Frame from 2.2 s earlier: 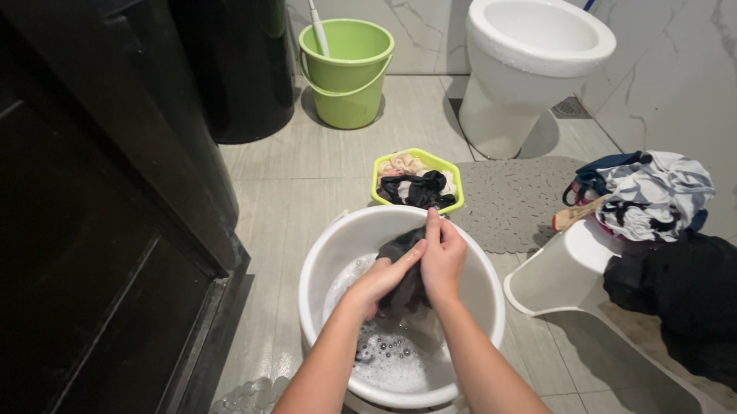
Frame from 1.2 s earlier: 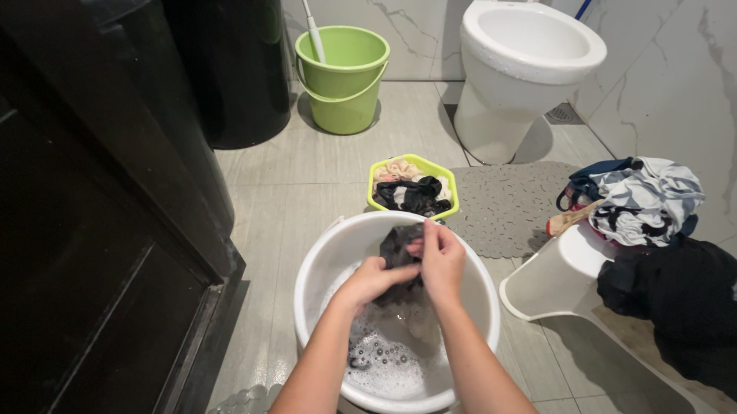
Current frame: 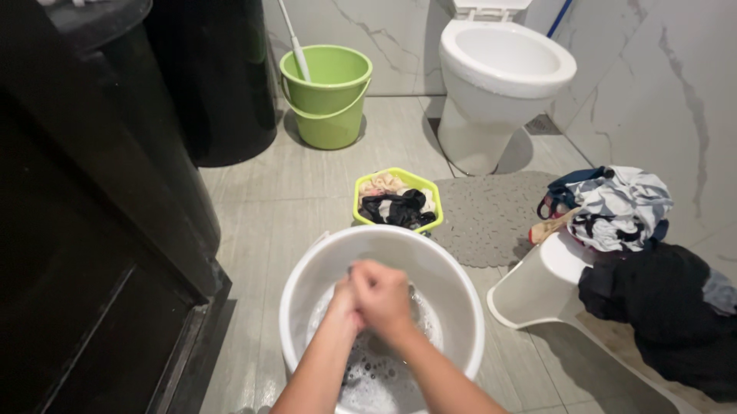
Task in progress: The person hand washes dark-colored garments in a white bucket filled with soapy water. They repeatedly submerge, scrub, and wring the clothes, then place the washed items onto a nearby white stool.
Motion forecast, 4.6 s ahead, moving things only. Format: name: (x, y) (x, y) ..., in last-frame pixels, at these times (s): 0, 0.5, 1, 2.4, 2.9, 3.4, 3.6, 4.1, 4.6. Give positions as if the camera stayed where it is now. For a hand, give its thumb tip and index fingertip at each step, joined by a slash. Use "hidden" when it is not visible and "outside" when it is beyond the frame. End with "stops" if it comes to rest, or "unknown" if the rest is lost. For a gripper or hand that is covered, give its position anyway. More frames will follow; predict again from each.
dark gray garment: (371, 308) (369, 304) (374, 313) (379, 281) (380, 280) (370, 275) (377, 266) (371, 270) (390, 259)
left hand: (367, 265)/(374, 268) (356, 312)/(336, 286) (359, 336)/(358, 288) (371, 256)/(364, 252) (360, 244)/(377, 249) (388, 230)/(368, 237) (411, 253)/(392, 242) (379, 212)/(380, 243) (395, 206)/(374, 219)
right hand: (357, 270)/(356, 271) (390, 317)/(398, 301) (372, 296)/(379, 301) (395, 245)/(378, 264) (387, 257)/(373, 257) (359, 310)/(356, 268) (360, 296)/(363, 275) (356, 280)/(368, 269) (380, 281)/(382, 257)

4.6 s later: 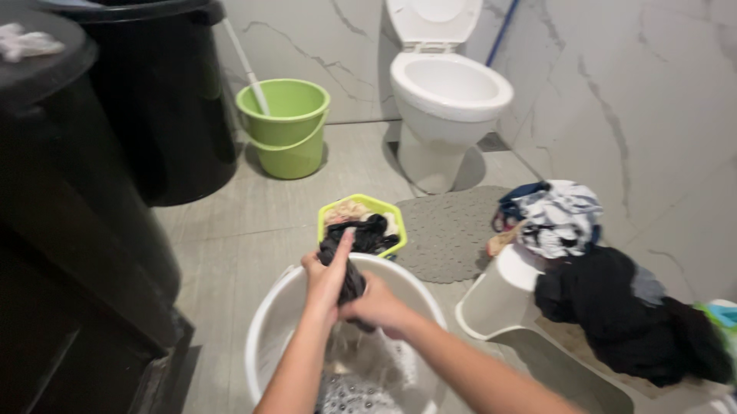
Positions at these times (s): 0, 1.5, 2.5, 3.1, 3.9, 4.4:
dark gray garment: (350, 285) (649, 306) stops
black garment: outside outside outside outside (311, 384) (318, 377)
left hand: (346, 235)/(328, 249) (634, 317)/(654, 277) (516, 254)/(539, 234) (331, 384)/(313, 328) (311, 332)/(304, 316) (316, 326)/(320, 325)
right hand: (337, 312)/(339, 286) (699, 283)/(700, 269) (554, 220)/(538, 200) (347, 383)/(326, 319) (354, 330)/(348, 311) (332, 337)/(341, 337)

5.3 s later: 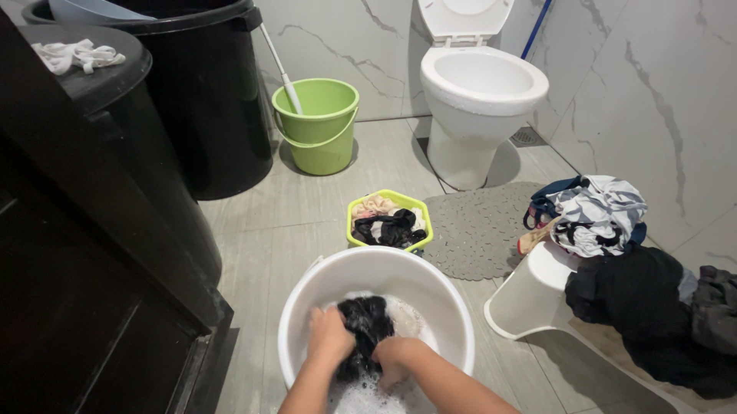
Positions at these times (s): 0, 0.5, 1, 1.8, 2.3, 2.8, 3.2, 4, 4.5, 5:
black garment: (364, 330) (362, 332) (362, 355) (366, 364) (375, 338) (390, 329) (366, 304) (375, 341) (383, 334) (383, 327)
left hand: (346, 335)/(341, 319) (352, 307)/(353, 301) (365, 306)/(361, 304) (357, 299)/(370, 306) (375, 295)/(386, 303) (402, 358)/(403, 341) (340, 275)/(373, 275) (365, 298)/(378, 301) (379, 301)/(391, 299) (363, 312)/(374, 326)
right hand: (384, 394)/(385, 369) (375, 320)/(380, 312) (338, 309)/(349, 298) (354, 290)/(358, 299) (373, 273)/(377, 282) (371, 243)/(385, 262) (387, 267)/(386, 281) (363, 273)/(364, 279) (387, 272)/(387, 281) (412, 265)/(409, 275)

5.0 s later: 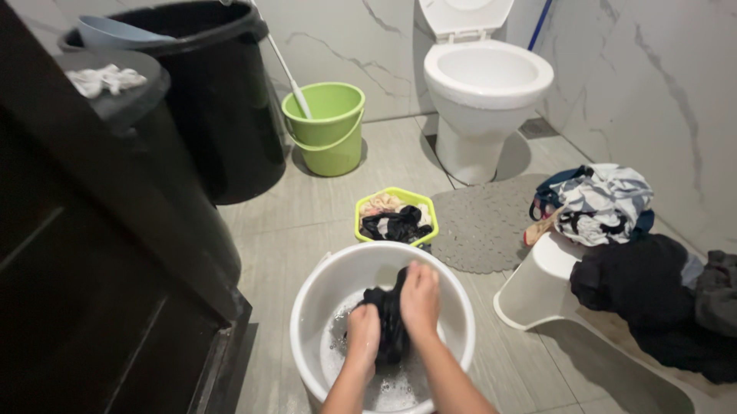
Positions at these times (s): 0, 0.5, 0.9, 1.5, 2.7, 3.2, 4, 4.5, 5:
black garment: (389, 322) (359, 361) (376, 356) (437, 346) (400, 312) (429, 352) (405, 296) (389, 348) (420, 334)
left hand: (371, 309)/(382, 322) (371, 310)/(380, 321) (369, 291)/(377, 307) (417, 266)/(421, 278) (401, 251)/(411, 267) (395, 271)/(399, 282) (382, 258)/(396, 275) (401, 293)/(403, 309) (392, 283)/(395, 303)
right hand: (415, 261)/(413, 272) (377, 280)/(379, 303) (416, 269)/(402, 296) (419, 265)/(419, 287) (436, 246)/(424, 251) (405, 267)/(404, 276) (442, 267)/(426, 264) (407, 276)/(402, 292) (382, 281)/(379, 302)

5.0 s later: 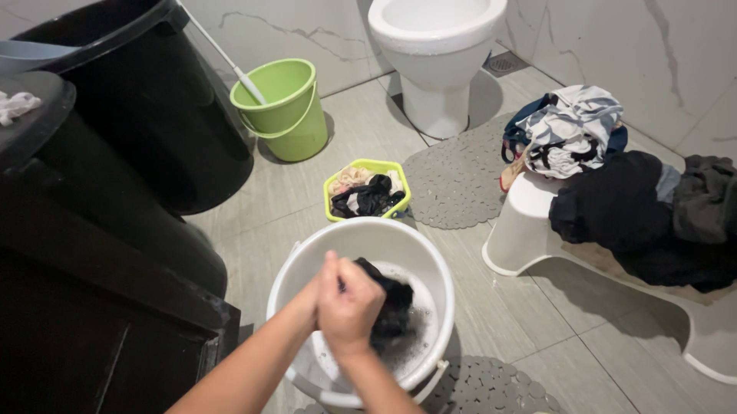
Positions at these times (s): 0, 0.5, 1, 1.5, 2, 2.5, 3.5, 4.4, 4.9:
black garment: (389, 301) (367, 286) (353, 297) (354, 298) (389, 316) (394, 310) (359, 304) (395, 302) (350, 292)
left hand: (359, 255)/(365, 275) (375, 253)/(382, 249) (359, 250)/(364, 261) (367, 267)/(366, 267) (362, 256)/(360, 263) (358, 260)/(358, 266) (374, 267)/(365, 271) (361, 254)/(367, 260) (337, 227)/(344, 243)
right hand: (333, 257)/(336, 278) (392, 213)/(385, 241) (360, 237)/(366, 263) (376, 234)/(375, 261) (352, 252)/(353, 278) (350, 243)/(354, 267) (368, 230)/(370, 246) (358, 248)/(364, 262) (344, 251)/(341, 259)

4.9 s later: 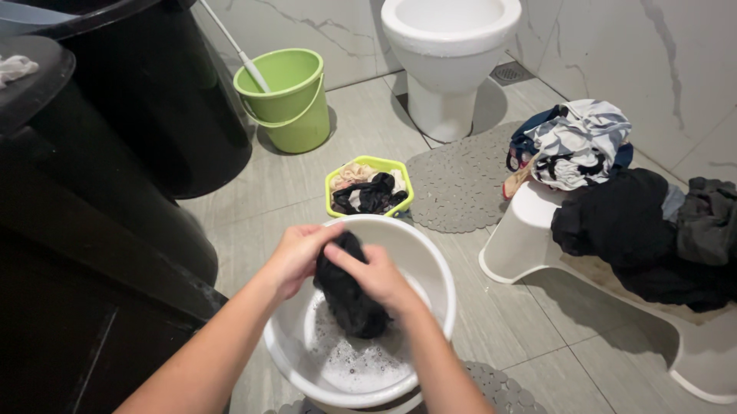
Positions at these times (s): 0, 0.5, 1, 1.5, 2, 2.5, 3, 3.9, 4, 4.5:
black garment: (349, 291) (351, 303) (353, 310) (356, 294) (382, 300) (364, 301) (383, 316) (392, 307) (370, 318) (344, 310)
left hand: (339, 225)/(344, 240) (358, 256)/(358, 256) (358, 251)/(358, 252) (353, 223)/(352, 238) (349, 243)/(352, 258) (361, 280)/(371, 278) (351, 259)/(364, 270) (348, 251)/(360, 261) (358, 264)/(366, 277) (362, 274)/(365, 287)
right hand: (345, 248)/(341, 257) (366, 220)/(364, 250) (369, 223)/(369, 238) (362, 226)/(355, 237) (334, 234)/(338, 257) (356, 227)/(356, 228) (324, 230)/(338, 256) (327, 251)/(348, 277) (345, 241)/(354, 268) (363, 226)/(366, 252)

